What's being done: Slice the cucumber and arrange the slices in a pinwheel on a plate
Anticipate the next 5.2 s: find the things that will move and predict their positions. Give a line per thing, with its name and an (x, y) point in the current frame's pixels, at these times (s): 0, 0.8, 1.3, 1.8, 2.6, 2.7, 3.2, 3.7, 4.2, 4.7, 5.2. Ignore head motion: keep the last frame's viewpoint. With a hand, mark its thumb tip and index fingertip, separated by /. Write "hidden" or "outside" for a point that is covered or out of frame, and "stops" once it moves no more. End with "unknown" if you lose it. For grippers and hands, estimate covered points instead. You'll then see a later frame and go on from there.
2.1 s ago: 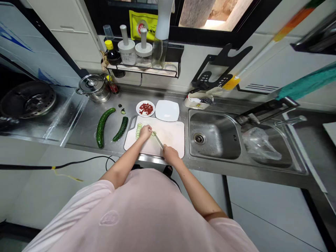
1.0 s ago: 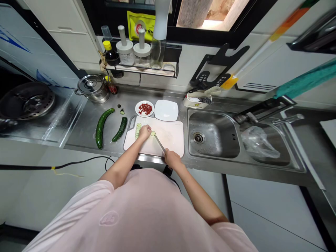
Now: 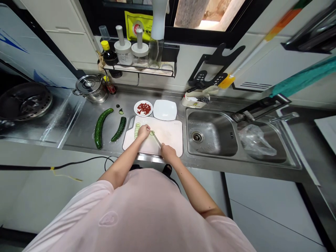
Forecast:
kitchen knife with black handle: (158, 141) (159, 143) (161, 146) (159, 143) (159, 142) (159, 143) (160, 144) (165, 143) (171, 141) (179, 139) (180, 138)
thin cucumber slice: (152, 132) (152, 133) (152, 133) (152, 133) (152, 132) (152, 132) (152, 133) (152, 133) (140, 140) (137, 141) (137, 140)
left hand: (150, 131)/(150, 129) (150, 131)/(150, 129) (150, 131)/(150, 130) (150, 131)/(150, 130) (149, 130)/(150, 130) (149, 130)/(150, 130) (151, 134)/(152, 131) (152, 133)/(151, 133) (140, 140)/(138, 139) (135, 140)/(135, 139) (135, 139)/(136, 137)
right hand: (164, 150)/(162, 149) (164, 151)/(163, 149) (166, 154)/(166, 154) (164, 151)/(163, 150) (164, 151)/(163, 149) (164, 151)/(163, 150) (165, 154)/(165, 154) (167, 151)/(169, 151) (173, 148)/(174, 149) (180, 142)/(180, 142) (182, 141)/(186, 139)

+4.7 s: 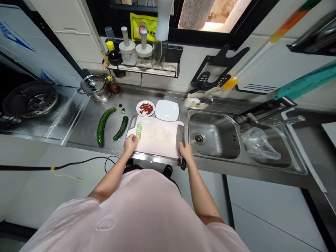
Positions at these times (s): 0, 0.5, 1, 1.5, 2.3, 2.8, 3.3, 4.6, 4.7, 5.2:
white square plate: (167, 111) (167, 111) (167, 111) (167, 111) (167, 110) (167, 112) (167, 117) (158, 134) stops
left hand: (136, 139)/(136, 138) (137, 138)/(137, 136) (148, 131)/(148, 129) (153, 124)/(152, 122) (161, 117)/(159, 117) (160, 118)/(158, 117) (157, 126)/(154, 125) (149, 143)/(145, 142) stops
right hand: (181, 142)/(182, 143) (183, 142)/(187, 139) (182, 140)/(185, 140) (182, 134)/(185, 133) (175, 121)/(175, 121) (177, 120)/(178, 118) (177, 127)/(181, 127) (167, 146)/(170, 144) stops

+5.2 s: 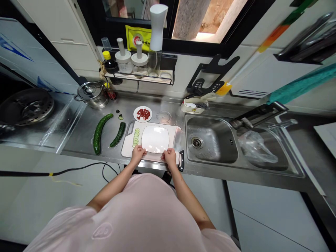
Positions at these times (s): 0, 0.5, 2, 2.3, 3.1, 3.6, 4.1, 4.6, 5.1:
thin cucumber slice: (135, 146) (135, 146) (146, 140) (152, 138) (152, 137) (152, 132) stops
left hand: (147, 149)/(142, 148) (145, 148)/(141, 148) (145, 139)/(143, 138) (151, 137)/(149, 135) (150, 132)/(154, 139) (153, 135)/(151, 134) (154, 137)/(151, 132) stops
right hand: (165, 152)/(167, 150) (165, 151)/(168, 149) (164, 143)/(164, 141) (157, 137)/(156, 134) (156, 136)/(154, 135) (156, 136)/(153, 135) (156, 136)/(155, 137) stops

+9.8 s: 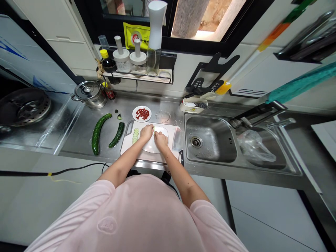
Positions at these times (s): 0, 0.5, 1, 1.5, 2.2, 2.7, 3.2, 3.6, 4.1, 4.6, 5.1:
thin cucumber slice: (134, 141) (134, 141) (134, 141) (134, 141) (134, 141) (135, 142) (139, 141) (147, 140) (147, 140) (148, 140) (150, 140)
left hand: (153, 130)/(153, 128) (153, 130)/(153, 128) (153, 132)/(153, 130) (150, 142)/(150, 141) (133, 144)/(132, 142) (135, 145)/(134, 144) (140, 142)/(138, 142) (147, 141)/(144, 140) (146, 136)/(146, 139) (146, 136)/(150, 144) (147, 137)/(151, 142)
right hand: (155, 135)/(156, 134) (155, 135)/(156, 134) (156, 135)/(156, 134) (154, 143)/(153, 140) (161, 149)/(159, 147) (163, 149)/(161, 147) (162, 146)/(161, 144) (155, 143)/(155, 138) (149, 138)/(149, 140) (150, 138)/(149, 139) (152, 138)/(151, 139)

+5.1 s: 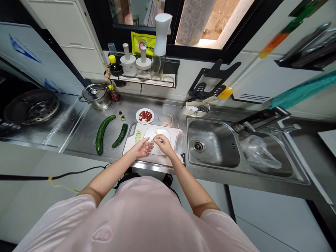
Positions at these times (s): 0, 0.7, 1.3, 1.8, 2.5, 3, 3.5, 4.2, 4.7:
thin cucumber slice: (152, 141) (153, 141) (154, 140) (152, 138) (155, 134) (157, 131) stops
left hand: (150, 138)/(153, 144) (153, 142)/(152, 141) (155, 143)/(149, 142) (153, 140)/(149, 135) (155, 136)/(153, 133) (154, 133)/(154, 132) stops
right hand: (155, 139)/(154, 140) (156, 141)/(155, 142) (156, 141)/(156, 143) (155, 141)/(156, 142) (159, 136)/(159, 136) (160, 132)/(160, 132) stops

